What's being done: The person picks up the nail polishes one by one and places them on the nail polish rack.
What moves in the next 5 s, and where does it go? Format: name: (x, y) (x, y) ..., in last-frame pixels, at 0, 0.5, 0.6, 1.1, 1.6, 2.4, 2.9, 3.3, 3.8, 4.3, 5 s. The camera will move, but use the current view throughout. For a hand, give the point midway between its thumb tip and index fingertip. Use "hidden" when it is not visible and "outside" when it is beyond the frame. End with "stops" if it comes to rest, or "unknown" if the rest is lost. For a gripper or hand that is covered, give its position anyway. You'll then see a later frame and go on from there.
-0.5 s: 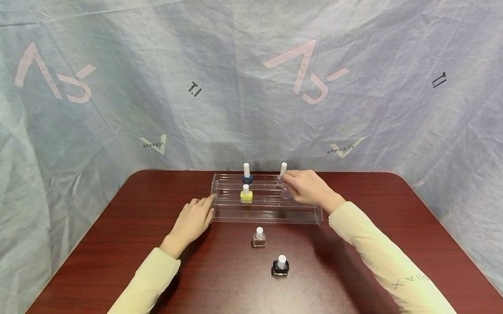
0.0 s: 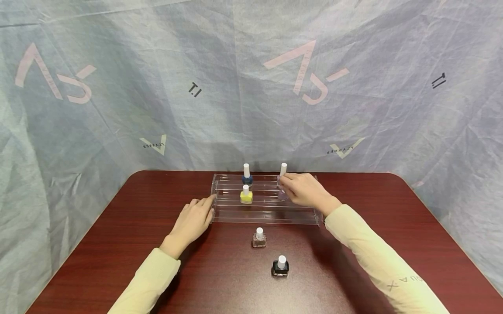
right hand: (283, 186) (282, 189) (282, 189) (281, 188) (281, 188) (280, 188) (281, 187) (281, 186) (284, 184) (286, 186) (282, 200)

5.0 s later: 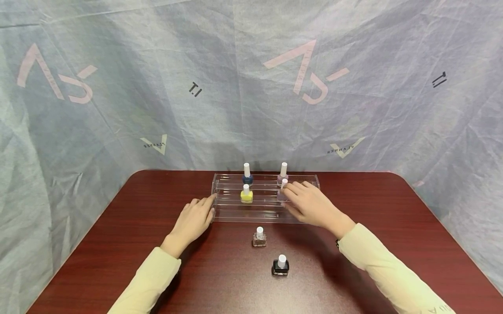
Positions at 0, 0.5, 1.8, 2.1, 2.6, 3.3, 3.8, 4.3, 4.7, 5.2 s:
clear nail polish bottle: (259, 238) (259, 238) (259, 238) (259, 238) (259, 238) (258, 236) (255, 231) (250, 222) (248, 213) (247, 206)
right hand: (282, 200) (277, 213) (259, 233) (258, 235) (260, 235) (261, 232) (258, 227) (254, 217) (251, 209) (252, 202)

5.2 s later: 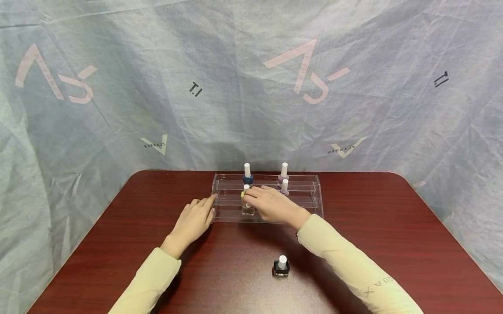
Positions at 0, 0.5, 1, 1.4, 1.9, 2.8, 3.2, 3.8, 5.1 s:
right hand: (252, 202) (251, 202) (249, 205) (249, 204) (248, 205) (246, 204) (248, 205) (256, 214) (271, 234)

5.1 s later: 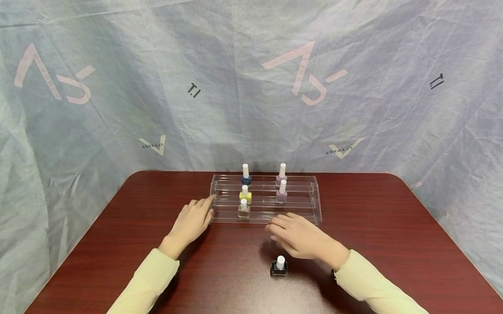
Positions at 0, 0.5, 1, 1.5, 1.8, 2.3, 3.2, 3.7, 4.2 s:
black nail polish bottle: (279, 267) (279, 267) (279, 267) (279, 267) (279, 267) (279, 266) (279, 250) (281, 237) (283, 226)
right hand: (269, 235) (272, 246) (274, 259) (276, 265) (279, 268) (280, 267) (282, 249) (282, 235) (284, 224)

